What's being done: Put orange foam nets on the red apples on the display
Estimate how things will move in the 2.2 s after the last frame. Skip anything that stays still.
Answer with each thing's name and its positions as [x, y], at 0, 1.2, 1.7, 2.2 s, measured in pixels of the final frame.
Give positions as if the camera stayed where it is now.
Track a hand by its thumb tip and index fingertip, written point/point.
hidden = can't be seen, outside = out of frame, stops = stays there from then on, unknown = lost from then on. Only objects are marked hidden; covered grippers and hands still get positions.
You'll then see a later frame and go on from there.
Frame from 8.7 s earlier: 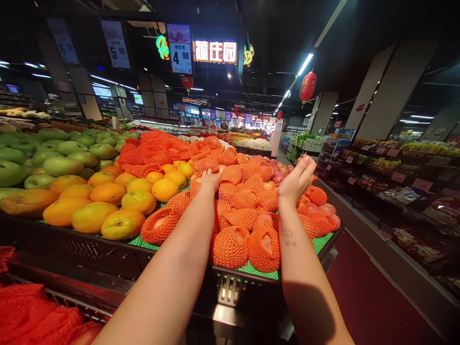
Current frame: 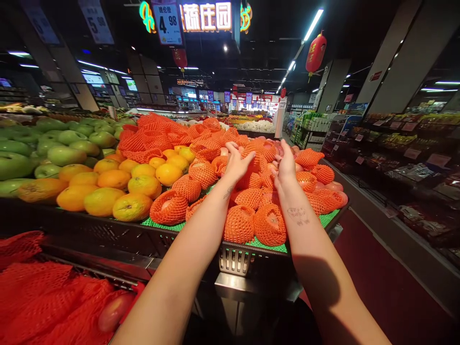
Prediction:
left hand: [253, 153]/[242, 146] [157, 231]/[165, 212] unknown

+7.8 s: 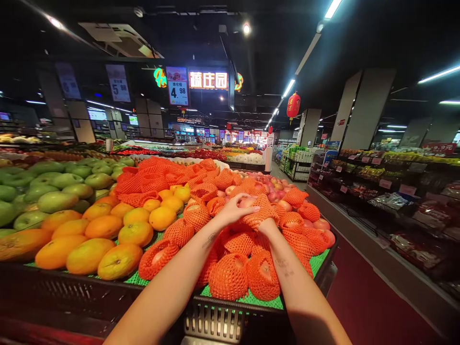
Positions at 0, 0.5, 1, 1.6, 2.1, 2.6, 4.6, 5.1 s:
orange foam net: [257, 210] [256, 211] [235, 198] [244, 211] [246, 209] [251, 213] [248, 199] [247, 199]
red apple: [247, 203] [244, 201] hidden hidden [246, 207] [252, 213] hidden hidden
left hand: [259, 209]/[252, 200] [254, 204]/[249, 198] [227, 185]/[223, 191] [240, 198]/[242, 199] unknown

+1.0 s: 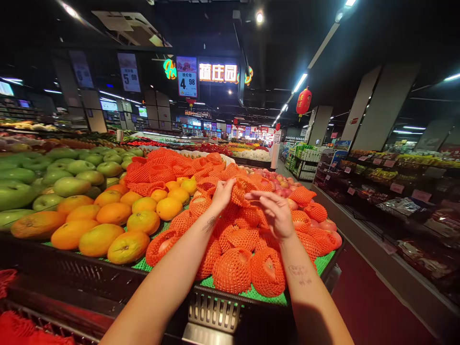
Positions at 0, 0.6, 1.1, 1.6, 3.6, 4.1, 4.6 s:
orange foam net: [242, 193] [250, 207] [252, 204] [257, 209] [255, 194] [254, 195] [250, 194]
apple in orange foam net: hidden [212, 185] [212, 185] [212, 185] [212, 185] [212, 185] [197, 171]
left hand: [234, 180]/[230, 186] [247, 194]/[248, 195] unknown
right hand: [260, 196]/[252, 191] [256, 193]/[260, 192] [264, 193]/[262, 192] [261, 193]/[253, 192] [266, 192]/[266, 193] stops

